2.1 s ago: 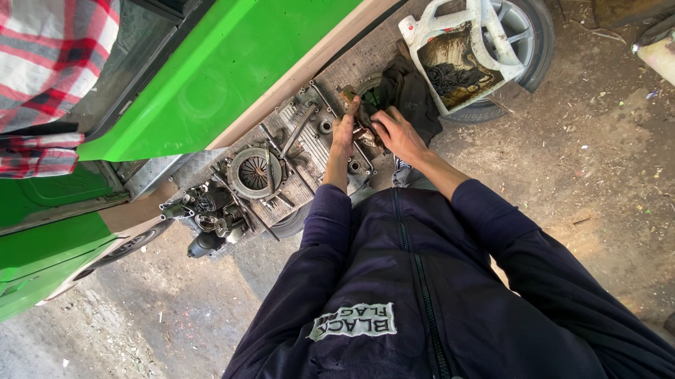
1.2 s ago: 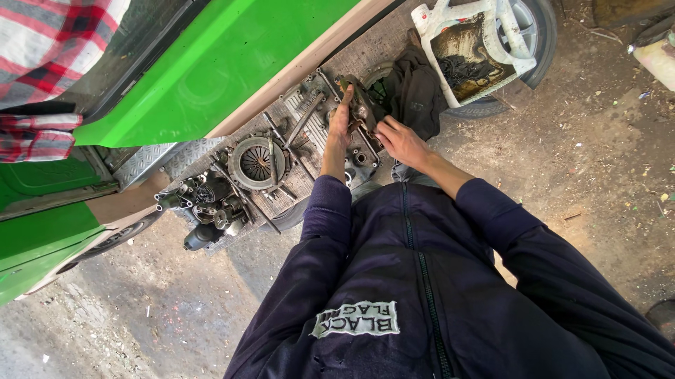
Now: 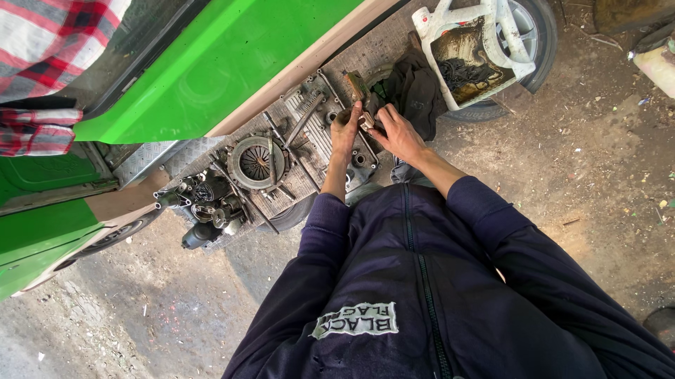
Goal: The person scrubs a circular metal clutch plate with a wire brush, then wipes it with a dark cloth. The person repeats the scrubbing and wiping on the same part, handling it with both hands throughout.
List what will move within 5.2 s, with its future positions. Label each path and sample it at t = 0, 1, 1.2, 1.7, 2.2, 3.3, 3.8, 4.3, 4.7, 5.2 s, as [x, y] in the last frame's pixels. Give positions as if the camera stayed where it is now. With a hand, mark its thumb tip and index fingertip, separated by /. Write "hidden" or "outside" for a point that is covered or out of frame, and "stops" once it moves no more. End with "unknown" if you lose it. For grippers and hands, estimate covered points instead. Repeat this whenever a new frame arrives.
rusty round clutch pressure plate: [362, 102] [362, 100] [365, 103] [363, 107] [357, 102] [361, 110] [363, 102] [362, 101] [364, 100] [376, 92]
dark cloth: [416, 93] [419, 89] [422, 92] [418, 91] [421, 82] [417, 87] [411, 56] [402, 5] [407, 17] [407, 17]
left hand: [360, 103]/[359, 108] [350, 103]/[343, 108] [348, 106]/[340, 111] [344, 107]/[336, 111] [342, 111]/[335, 118] [343, 121]/[340, 124] [350, 100]/[347, 103] [351, 101]/[346, 103] [355, 99]/[348, 102] [371, 95]/[361, 92]
right hand: [371, 131]/[380, 116] [385, 141]/[386, 134] [388, 143]/[390, 135] [392, 131]/[397, 121] [369, 112]/[369, 105] [388, 106]/[389, 103] unknown

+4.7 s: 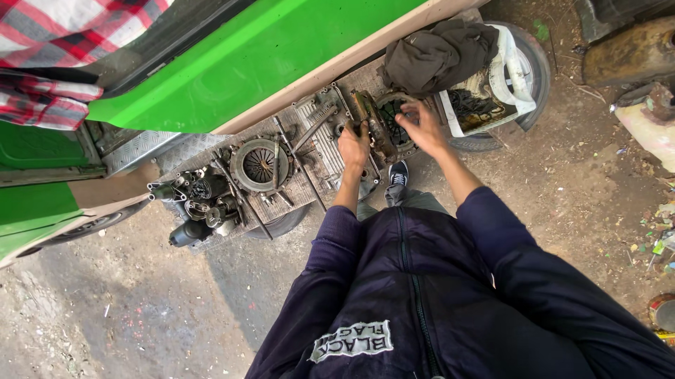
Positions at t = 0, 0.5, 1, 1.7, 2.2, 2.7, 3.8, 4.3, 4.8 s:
rusty round clutch pressure plate: [372, 124] [385, 119] [391, 121] [393, 123] [384, 125] [378, 141] [373, 145] stops
left hand: [364, 123]/[356, 124] [380, 121]/[370, 116] [375, 122]/[401, 87] [375, 97]/[397, 93] [372, 113]/[370, 101] [384, 164]/[361, 146] [375, 154]/[346, 144] [367, 159]/[343, 161] [360, 161]/[347, 169]
right hand: [397, 121]/[406, 109] [384, 150]/[407, 120] [396, 147]/[418, 118] [391, 147]/[417, 118] [398, 140]/[408, 111] [394, 126]/[382, 124] [354, 134]/[358, 130] [387, 124]/[388, 100] [408, 178]/[410, 156]

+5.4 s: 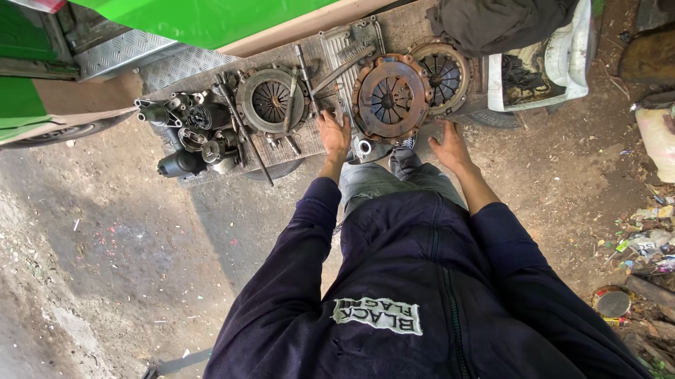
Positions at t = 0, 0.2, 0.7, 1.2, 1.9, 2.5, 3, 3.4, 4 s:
wire brush: [342, 69] [342, 69] [342, 69] [331, 72] [419, 66] [410, 85] [381, 90] [387, 82] [397, 70]
left hand: [347, 113]/[320, 108] [313, 109]/[298, 97] [299, 97]/[294, 81] [321, 105]/[318, 97] [391, 108]/[386, 100] [362, 124]/[359, 107] [357, 126]/[356, 109] [356, 120]/[354, 109] [356, 115]/[356, 108]
right hand: [428, 138]/[438, 118] [418, 151]/[425, 127] [407, 121]/[418, 103] [402, 111]/[399, 69] [389, 99]/[395, 97] [404, 118]/[412, 110] [393, 118]/[399, 117] [395, 115]/[400, 112] [398, 107]/[403, 110]

